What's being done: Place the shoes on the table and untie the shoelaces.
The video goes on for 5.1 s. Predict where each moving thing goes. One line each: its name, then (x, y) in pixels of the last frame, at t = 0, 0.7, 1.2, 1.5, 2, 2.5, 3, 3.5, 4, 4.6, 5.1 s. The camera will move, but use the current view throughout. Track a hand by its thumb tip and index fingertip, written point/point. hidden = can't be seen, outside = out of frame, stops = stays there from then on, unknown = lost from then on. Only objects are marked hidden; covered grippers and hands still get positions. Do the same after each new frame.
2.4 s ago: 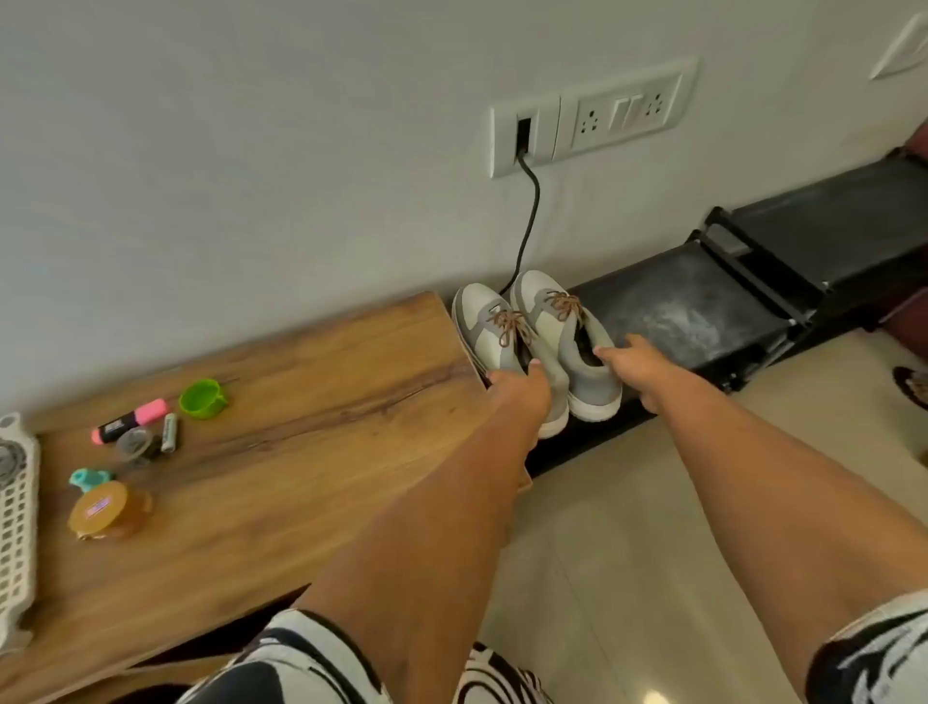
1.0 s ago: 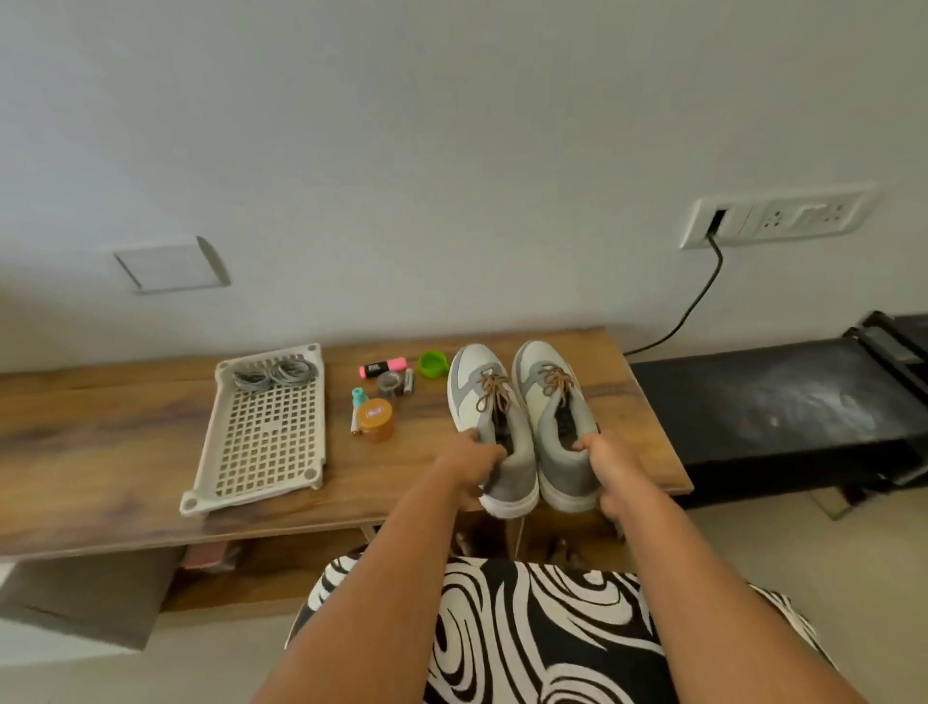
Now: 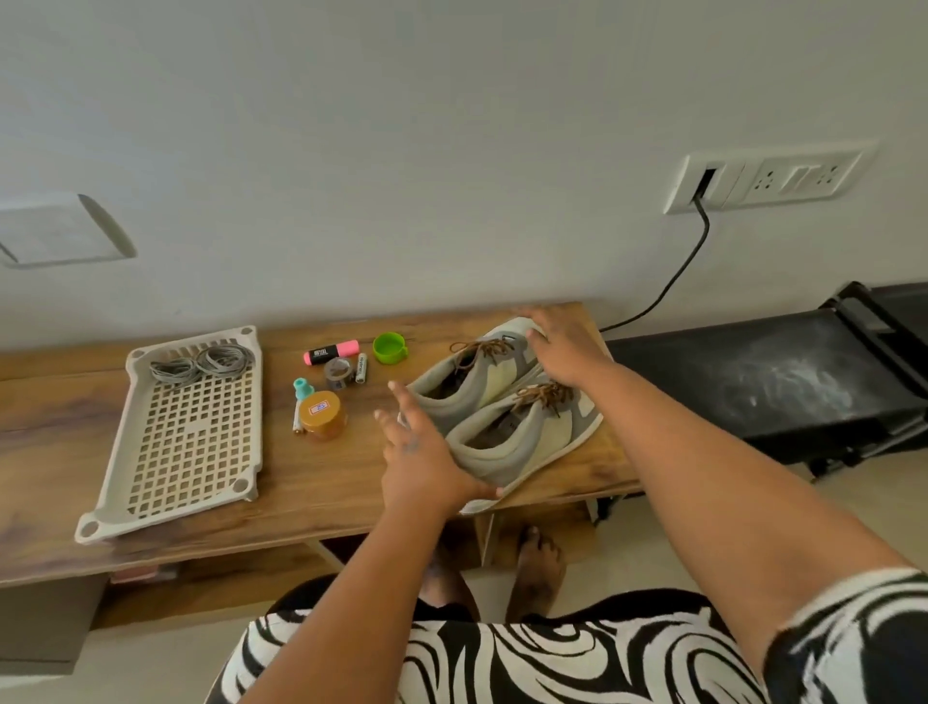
grey and white sneaker: (471, 373) (530, 360) (546, 406) (540, 410) (547, 406) stops
grey and white sneaker: (525, 435) (493, 425) (477, 428) (475, 431) (471, 421) (467, 423) (467, 420) (470, 426) stops
brown shoelace: (544, 395) (510, 409) (477, 401) (474, 402) (475, 400) (465, 397) (463, 405) (463, 399) (473, 402) stops
left hand: (507, 482)/(388, 381) (431, 402)/(403, 404) (489, 442)/(447, 403) (458, 428)/(439, 401) (463, 404)/(454, 400) (426, 354)/(443, 355) (418, 355)/(429, 368) (423, 430)/(401, 423) (459, 405)/(447, 406) (452, 395)/(444, 397) (446, 392)/(459, 386)
right hand: (528, 330)/(516, 310) (545, 380)/(561, 364) (538, 471)/(564, 409) (522, 448)/(552, 398) (439, 458)/(489, 415) (437, 453)/(483, 418) (438, 450)/(479, 424) (458, 421)/(491, 417) (483, 388)/(486, 387) (555, 334)/(539, 372) (459, 395)/(474, 390)

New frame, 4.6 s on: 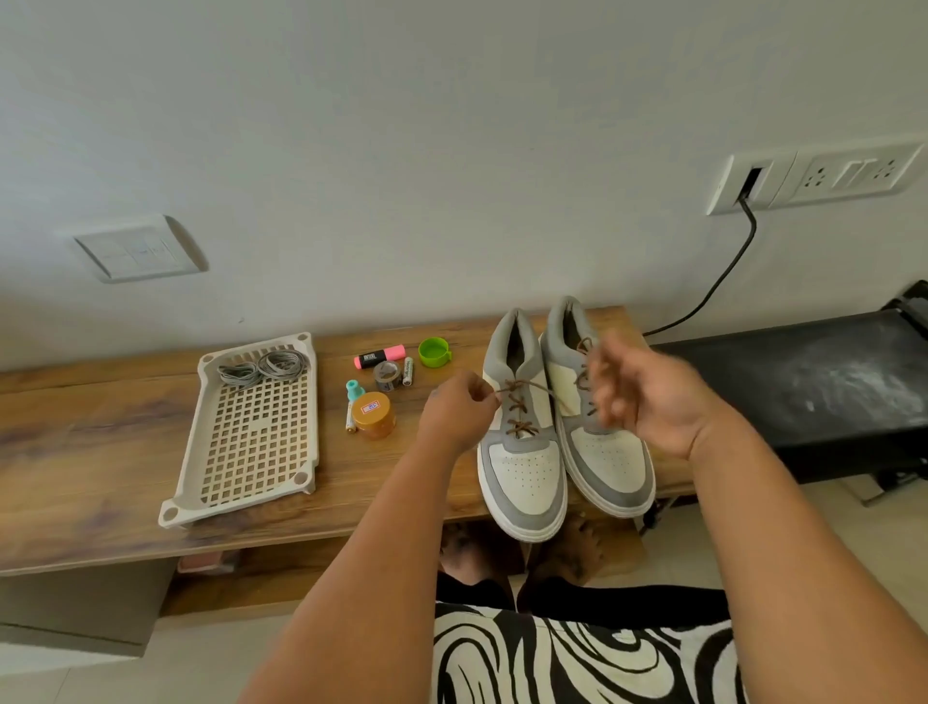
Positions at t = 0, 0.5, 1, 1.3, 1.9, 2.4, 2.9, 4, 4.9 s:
left hand: (498, 394)/(490, 397) (492, 391)/(505, 386) (511, 379)/(514, 379) (510, 378)/(511, 382) (502, 371)/(506, 380) (511, 375)/(513, 360) (519, 374)/(518, 370) (518, 390)/(510, 375) (492, 372)/(498, 379)
right hand: (602, 331)/(587, 367) (505, 394)/(519, 389) (518, 382)/(519, 379) (531, 377)/(529, 381) (528, 376)/(528, 376) (514, 391)/(520, 362) (535, 369)/(537, 350) (528, 390)/(520, 375) (542, 371)/(545, 368)

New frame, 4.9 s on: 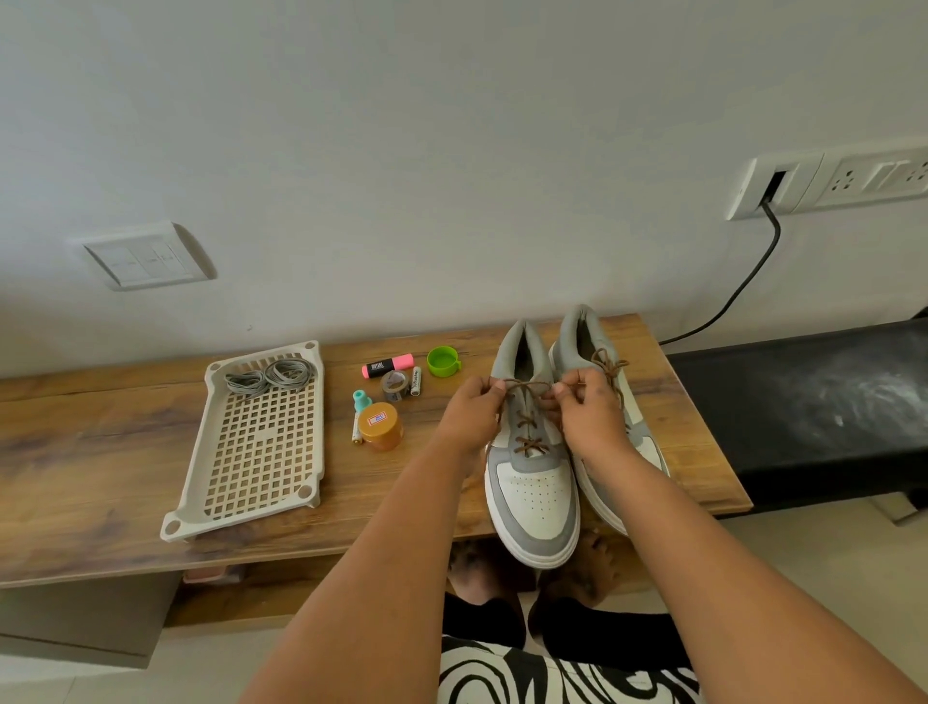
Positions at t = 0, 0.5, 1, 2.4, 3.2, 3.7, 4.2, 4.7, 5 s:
brown shoelace: (528, 411) (523, 411) (516, 403) (533, 430) (535, 421) (550, 439) (529, 427) stops
left hand: (502, 383)/(509, 392) (496, 366)/(496, 365) (451, 334)/(465, 351) (497, 396)/(515, 381) (473, 409)/(509, 393) (554, 416)/(529, 391) (485, 365)/(478, 364) (493, 379)/(470, 389) (483, 348)/(497, 381)
right hand: (555, 383)/(558, 380) (531, 388)/(534, 377) (525, 399)/(530, 397) (533, 387)/(541, 389) (668, 332)/(654, 340) (554, 389)/(557, 404) (572, 399)/(536, 388) (521, 411)/(528, 383) (513, 415)/(524, 397)

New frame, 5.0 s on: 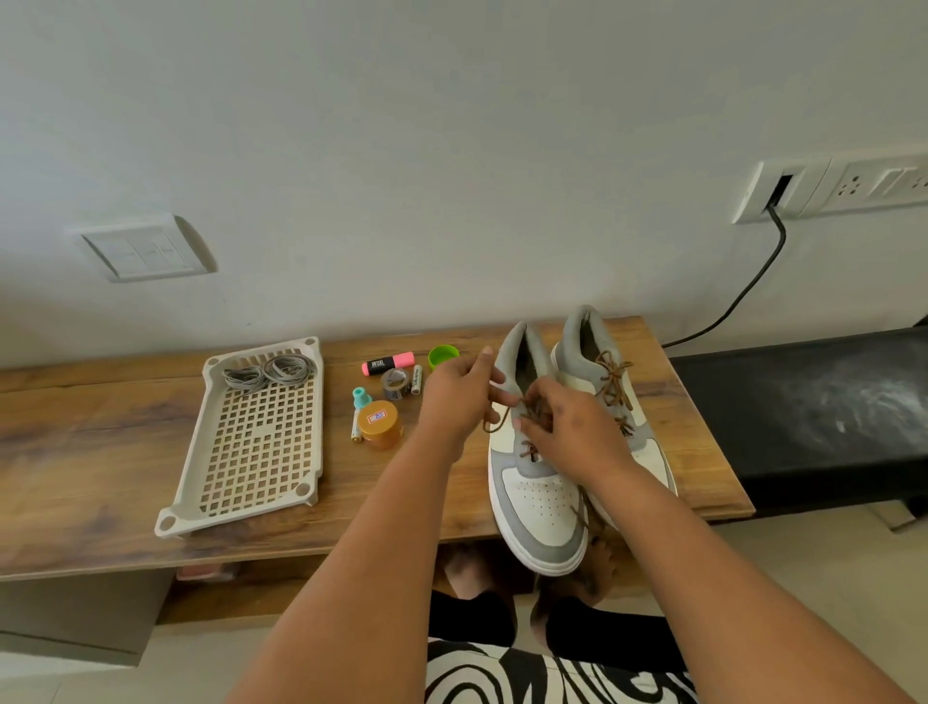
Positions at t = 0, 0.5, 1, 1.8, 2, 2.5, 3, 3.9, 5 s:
left hand: (486, 347)/(500, 380) (520, 397)/(500, 415) (524, 395)/(511, 419) (526, 410)/(519, 410) (525, 392)/(518, 420) (529, 404)/(508, 432) (526, 395)/(502, 427) (543, 408)/(531, 381) (499, 405)/(505, 373)
right hand: (515, 415)/(526, 396) (639, 325)/(646, 307) (566, 408)/(528, 378) (569, 401)/(530, 375) (569, 401)/(530, 376) (569, 401)/(530, 376) (570, 401)/(528, 378) (571, 389)/(575, 367) (540, 387)/(554, 424)

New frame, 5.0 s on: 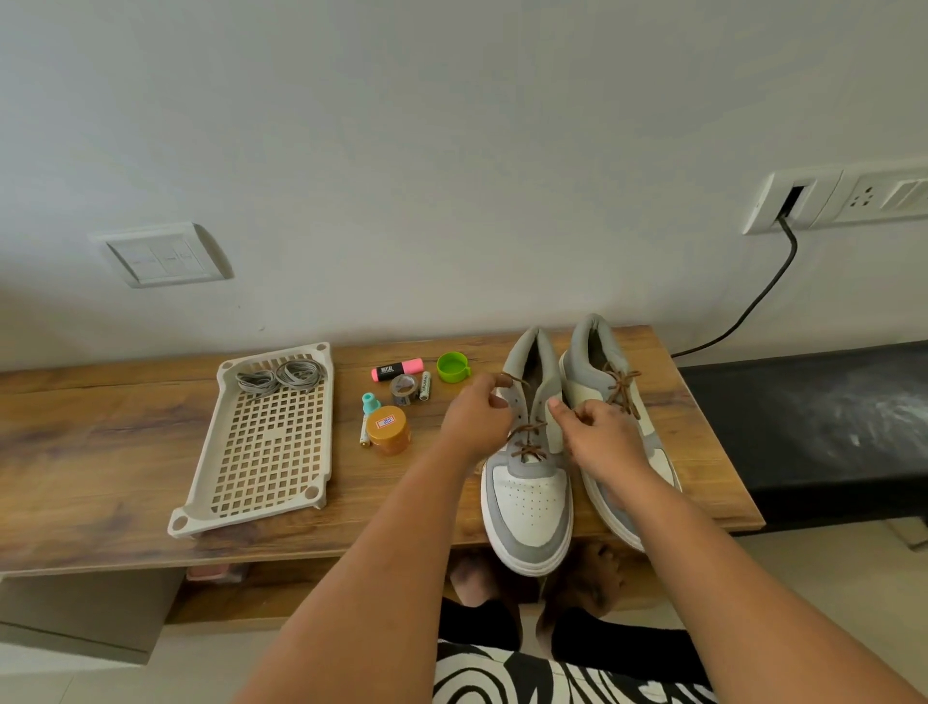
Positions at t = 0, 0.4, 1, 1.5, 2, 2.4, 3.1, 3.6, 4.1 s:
grey and white sneaker: (528, 454) (528, 454) (536, 460) (543, 465) stops
brown shoelace: (526, 441) (529, 448) (536, 457) (544, 461) (546, 462) (546, 469) (535, 485) (529, 507) (549, 482)
left hand: (506, 413)/(513, 381) (501, 412)/(523, 377) (498, 418)/(528, 392) (515, 433)/(529, 395) (519, 430)/(528, 391) (531, 447)/(506, 396) (507, 471)/(525, 471) (493, 502)/(520, 503) (523, 494)/(502, 501)
right hand: (548, 395)/(562, 433) (555, 453)/(577, 461) (588, 479)/(588, 467) (564, 431)/(564, 424) (611, 486)/(607, 469) (557, 440)/(557, 430) (534, 458)/(538, 456) (527, 461)/(569, 473) (579, 424)/(574, 430)

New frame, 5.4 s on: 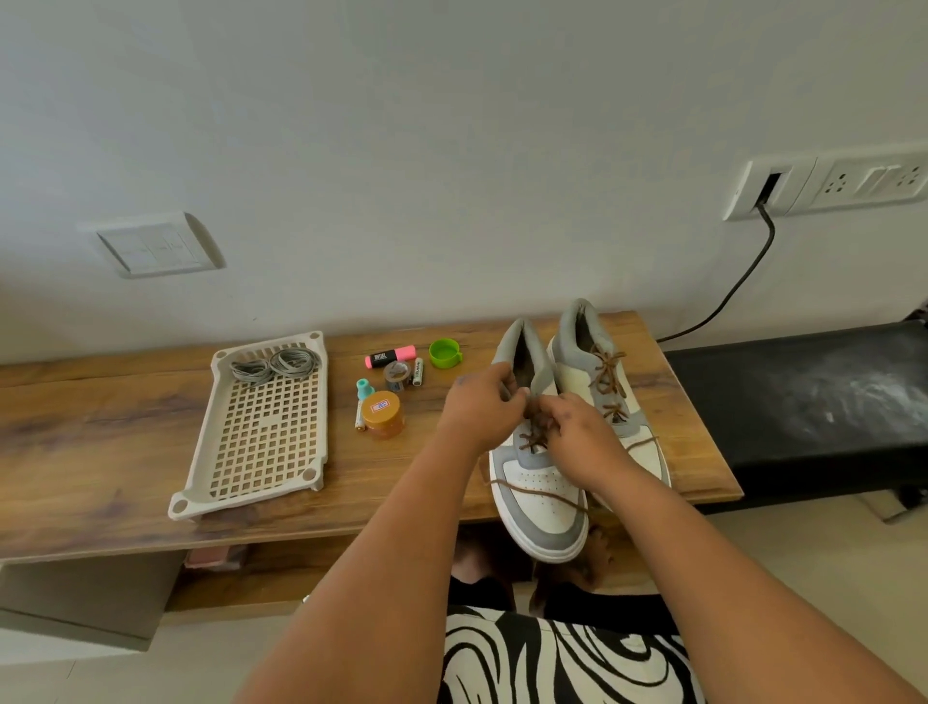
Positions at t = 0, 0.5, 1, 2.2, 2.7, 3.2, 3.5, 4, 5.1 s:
right hand: (554, 422)/(523, 407) (551, 429)/(532, 430) (516, 431)/(528, 426) (531, 426)/(526, 418) (550, 410)/(553, 402) (585, 411)/(580, 413) (535, 422)/(534, 410) (534, 421)/(539, 421) (555, 426)/(568, 435)

